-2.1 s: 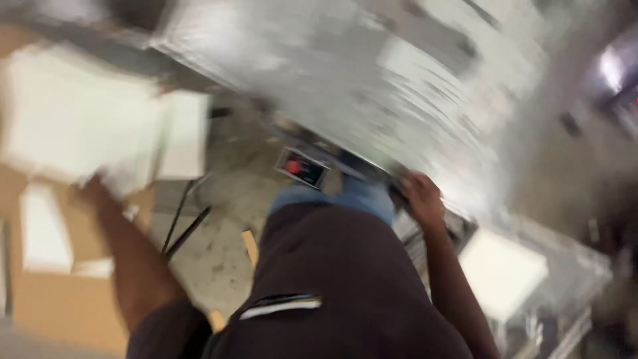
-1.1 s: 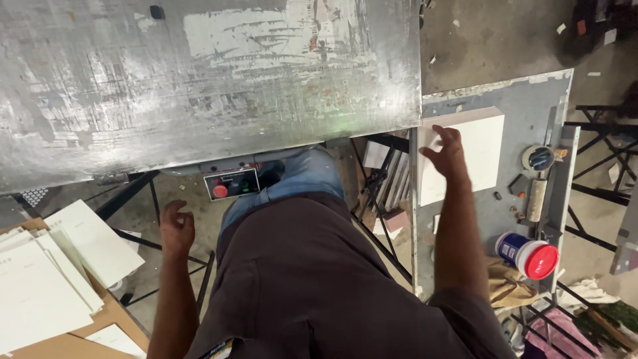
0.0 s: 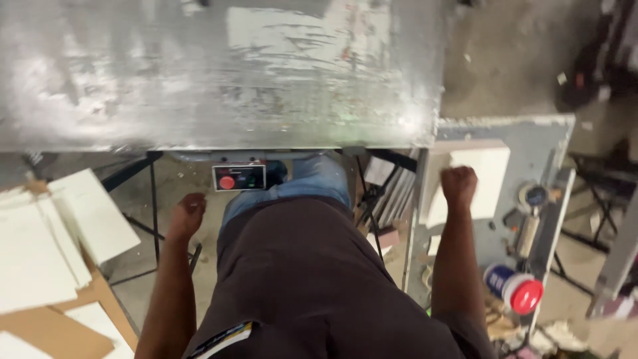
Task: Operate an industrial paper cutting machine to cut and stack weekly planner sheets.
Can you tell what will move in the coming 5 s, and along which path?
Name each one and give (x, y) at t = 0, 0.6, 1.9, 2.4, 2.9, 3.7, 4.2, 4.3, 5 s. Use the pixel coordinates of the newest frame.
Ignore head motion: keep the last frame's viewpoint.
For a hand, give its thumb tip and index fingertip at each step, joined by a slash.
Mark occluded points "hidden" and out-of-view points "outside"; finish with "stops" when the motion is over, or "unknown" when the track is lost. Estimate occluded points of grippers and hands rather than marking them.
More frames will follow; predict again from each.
bunch of weekly planner sheets: (471, 184) (354, 75) (290, 89) (300, 104) (290, 113) (297, 89) (275, 71) stops
left hand: (204, 202)/(204, 195) (279, 151)/(287, 156) (219, 83)/(217, 76) (235, 118)/(227, 101) (228, 123)/(228, 111) (242, 130)/(236, 119) (236, 124)/(234, 110) (235, 125)/(229, 109) (237, 137)/(221, 110)
right hand: (448, 171)/(452, 175) (351, 148)/(349, 147) (345, 114)/(345, 98) (341, 115)/(347, 97) (348, 121)/(347, 106) (338, 131)/(335, 124) (319, 115)/(318, 108) (321, 111)/(325, 99) (322, 101)/(322, 88)

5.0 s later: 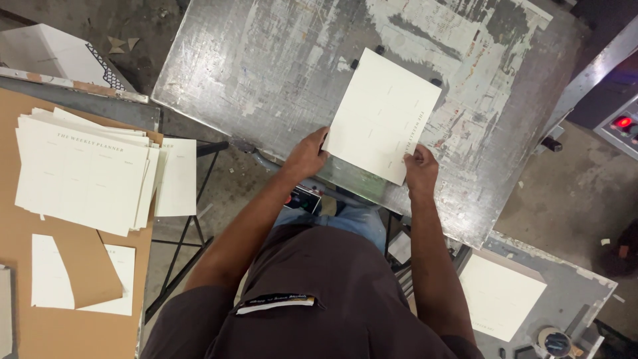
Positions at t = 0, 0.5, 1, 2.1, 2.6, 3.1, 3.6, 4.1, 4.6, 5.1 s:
bunch of weekly planner sheets: (383, 117) (377, 116) (339, 115) (401, 113) (401, 113) (401, 113) (401, 113) (401, 113) (401, 113) (406, 140)
left hand: (328, 153)/(326, 126) (314, 164)/(312, 144) (311, 216)/(313, 209) (294, 219)/(295, 210) (266, 211)/(267, 206) (272, 202)/(271, 198) (314, 183)/(317, 174) (331, 157)/(327, 136) (330, 147)/(320, 133) (329, 146)/(323, 136)
right hand: (406, 156)/(410, 146) (405, 149)/(412, 146) (406, 146)/(421, 135) (448, 87)/(470, 69) (389, 183)/(393, 172) (384, 247)/(387, 243) (402, 201)/(404, 190) (417, 184)/(426, 171) (410, 180)/(406, 177) (405, 174)/(401, 182)

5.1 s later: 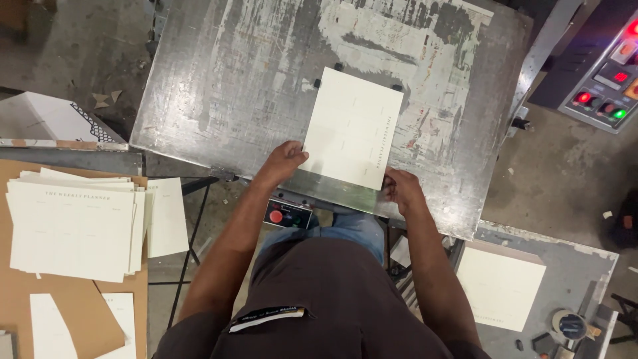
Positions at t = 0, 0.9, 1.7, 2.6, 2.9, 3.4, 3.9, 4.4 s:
bunch of weekly planner sheets: (351, 129) (337, 139) (144, 164) (95, 219) stops
bunch of weekly planner sheets: (498, 287) (498, 287) (498, 287) (498, 287) (498, 287) (498, 287) (523, 256) (517, 259)
left hand: (306, 153)/(300, 146) (305, 153)/(301, 150) (167, 203)/(159, 198) (98, 234)/(91, 232) (166, 220)/(155, 208) (258, 203)/(260, 193) (246, 218)/(244, 209) (248, 218)/(246, 210)
right hand: (386, 169)/(384, 177) (383, 177)/(379, 173) (353, 188)/(349, 180) (395, 206)/(396, 198) (448, 223)/(458, 220) (464, 234)/(489, 220) (471, 241)/(489, 222) (468, 242)/(490, 226)

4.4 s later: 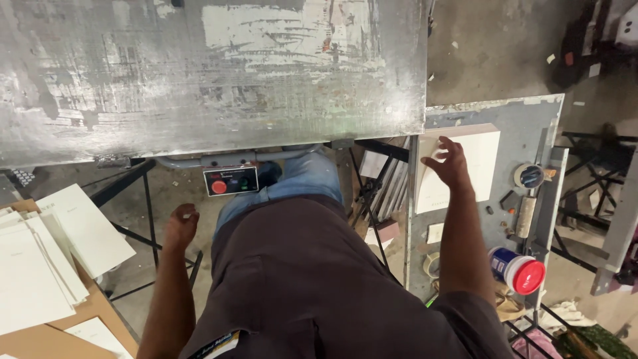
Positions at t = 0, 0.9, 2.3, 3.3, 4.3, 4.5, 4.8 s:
bunch of weekly planner sheets: (461, 170) (463, 171) (260, 115) (287, 96) (270, 92) (292, 87) (286, 84)
left hand: (197, 213)/(192, 204) (198, 211)/(194, 202) (265, 169)/(274, 170) (219, 120)/(213, 105) (195, 109)/(192, 94) (181, 96)/(160, 65) (229, 134)/(223, 123)
right hand: (422, 161)/(440, 137) (433, 158)/(440, 154) (306, 132)/(305, 112) (324, 108)/(328, 85) (341, 104)/(336, 91) (347, 119)/(342, 112) (327, 126)/(322, 120)

